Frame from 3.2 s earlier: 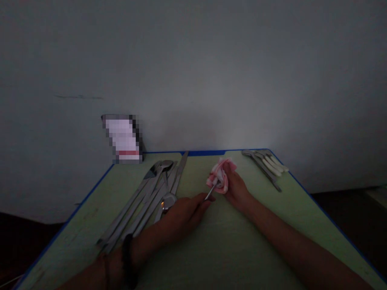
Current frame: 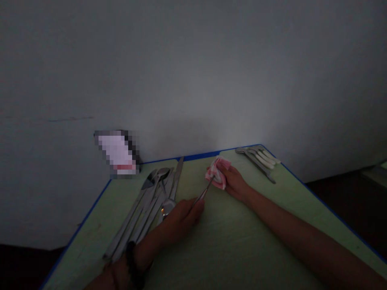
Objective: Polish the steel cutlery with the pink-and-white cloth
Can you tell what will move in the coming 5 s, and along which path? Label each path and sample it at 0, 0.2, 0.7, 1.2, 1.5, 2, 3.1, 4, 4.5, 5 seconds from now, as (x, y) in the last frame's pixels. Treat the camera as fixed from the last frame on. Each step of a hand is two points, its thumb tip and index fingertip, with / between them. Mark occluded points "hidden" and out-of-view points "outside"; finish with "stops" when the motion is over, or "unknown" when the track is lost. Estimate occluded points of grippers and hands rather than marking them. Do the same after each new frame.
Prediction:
right hand: (219, 165)/(214, 167) (218, 165)/(213, 168) (229, 157)/(218, 162) (221, 162)/(216, 163) (218, 165)/(213, 166) (217, 165)/(213, 166) (217, 170)/(212, 168) (219, 176)/(214, 170) (226, 159)/(217, 163) (223, 160)/(213, 166)

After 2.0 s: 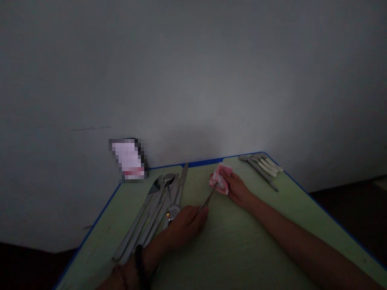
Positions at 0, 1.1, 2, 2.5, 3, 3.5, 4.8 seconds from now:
left hand: (209, 211)/(202, 230) (210, 213)/(205, 227) (211, 215)/(205, 228) (205, 207)/(199, 225) (207, 209)/(201, 228) (209, 210)/(201, 228) (207, 208)/(210, 224)
right hand: (221, 173)/(217, 174) (220, 178)/(215, 176) (223, 183)/(218, 178) (229, 167)/(221, 171) (226, 168)/(217, 174) (222, 170)/(216, 175) (229, 165)/(221, 169)

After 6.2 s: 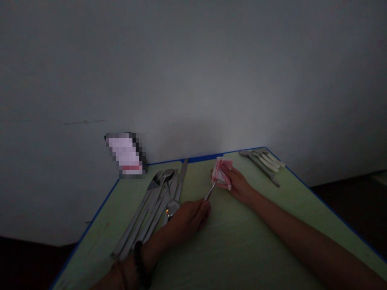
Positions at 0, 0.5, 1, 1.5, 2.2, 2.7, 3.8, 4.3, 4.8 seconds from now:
steel soup spoon: (209, 193) (208, 192) (208, 194) (209, 194) (206, 191) (214, 177) (212, 199) (210, 186) (209, 193)
pink-and-white cloth: (221, 173) (223, 175) (215, 181) (221, 174) (213, 182) (215, 180) (221, 204) (215, 187) (217, 196)
left hand: (208, 205)/(206, 220) (207, 201)/(204, 218) (207, 208)/(205, 215) (209, 206)/(203, 222) (208, 201)/(207, 215) (205, 194)/(203, 205) (194, 189)/(195, 191) (196, 186)/(202, 199) (193, 194)/(192, 193)
right hand: (221, 166)/(217, 168) (220, 171)/(216, 168) (219, 170)/(211, 175) (223, 166)/(219, 167) (215, 173)/(209, 176) (216, 173)/(211, 177) (218, 206)/(219, 207) (220, 189)/(215, 188) (216, 200)/(216, 200)

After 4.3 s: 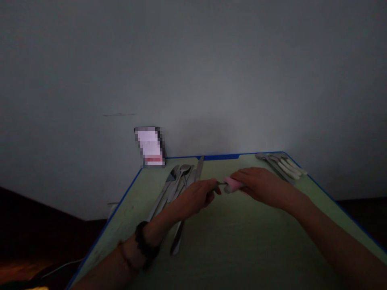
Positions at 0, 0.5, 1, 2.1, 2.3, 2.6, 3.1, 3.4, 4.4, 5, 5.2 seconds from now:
steel soup spoon: (229, 184) (228, 190) (227, 187) (222, 181) (221, 176) (225, 172) (220, 173) (220, 170) (213, 178) (209, 181) (210, 182)
pink-and-white cloth: (233, 185) (236, 194) (243, 190) (235, 184) (231, 185) (232, 182) (227, 182) (225, 180) (224, 187) (232, 193) (231, 193)
left hand: (215, 182)/(220, 196) (213, 189)/(211, 189) (208, 190)/(208, 186) (201, 168)/(205, 179) (210, 177)/(210, 174) (206, 192)/(208, 178) (195, 190)/(197, 175) (192, 187)/(192, 182) (204, 178)/(205, 174) (206, 180)/(210, 181) (207, 181)/(210, 182)
right hand: (238, 188)/(232, 186) (235, 198)/(235, 198) (241, 196)/(239, 195) (232, 189)/(232, 189) (228, 180)/(229, 190) (230, 177)/(230, 185) (225, 177)/(225, 185) (223, 175)/(223, 183) (220, 185)/(221, 191) (226, 186)/(229, 198) (225, 187)/(229, 201)

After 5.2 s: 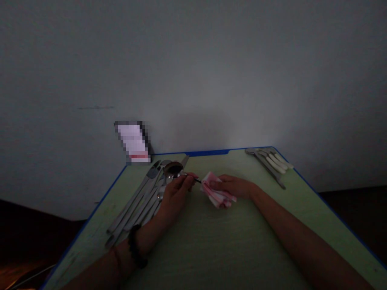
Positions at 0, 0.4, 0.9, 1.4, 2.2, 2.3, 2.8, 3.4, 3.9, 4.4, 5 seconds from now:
steel soup spoon: (195, 179) (190, 176) (192, 177) (189, 177) (193, 188) (194, 189) (197, 195) (198, 198) (200, 198) (204, 188) (207, 190)
pink-and-white cloth: (216, 190) (219, 187) (218, 188) (218, 187) (225, 169) (222, 169) (214, 168) (211, 170) (210, 176) (208, 175) (217, 166)
left hand: (192, 178)/(196, 178) (185, 175)/(190, 175) (186, 175)/(192, 176) (190, 178)/(195, 178) (195, 181)/(199, 192) (197, 183)/(200, 194) (201, 188)/(204, 199) (204, 191)/(206, 202) (207, 197)/(207, 208) (204, 196)/(205, 202) (207, 197)/(203, 212)
right hand: (210, 184)/(215, 198) (212, 180)/(214, 193) (212, 180)/(214, 195) (211, 180)/(212, 192) (224, 160)/(214, 161) (222, 161)/(215, 162) (220, 162)/(217, 161) (221, 164)/(216, 163) (212, 174)/(210, 171) (213, 170)/(209, 172) (220, 163)/(219, 164)

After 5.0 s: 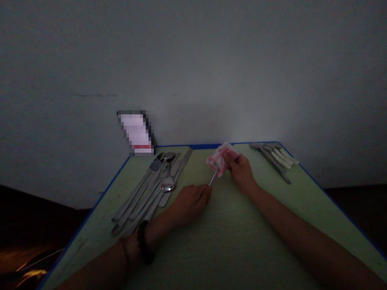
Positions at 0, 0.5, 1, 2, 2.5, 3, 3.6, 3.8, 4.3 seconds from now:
steel soup spoon: (211, 182) (209, 185) (210, 186) (207, 178) (207, 174) (209, 182) (213, 188) (212, 188) (211, 185)
pink-and-white cloth: (221, 159) (216, 167) (221, 163) (223, 158) (230, 145) (216, 158) (225, 168) (223, 167) (222, 161)
left hand: (211, 189)/(207, 204) (211, 190)/(207, 203) (212, 191)/(204, 209) (206, 180)/(203, 196) (203, 182)/(202, 191) (210, 190)/(205, 197) (214, 196)/(206, 201) (213, 195)/(206, 199) (212, 193)/(204, 199)
right hand: (225, 155)/(223, 156) (219, 159)/(215, 166) (224, 156)/(219, 166) (236, 146)/(224, 145) (251, 138)/(239, 137) (224, 152)/(219, 153) (230, 151)/(226, 157) (230, 150)/(227, 155) (220, 160)/(223, 153)

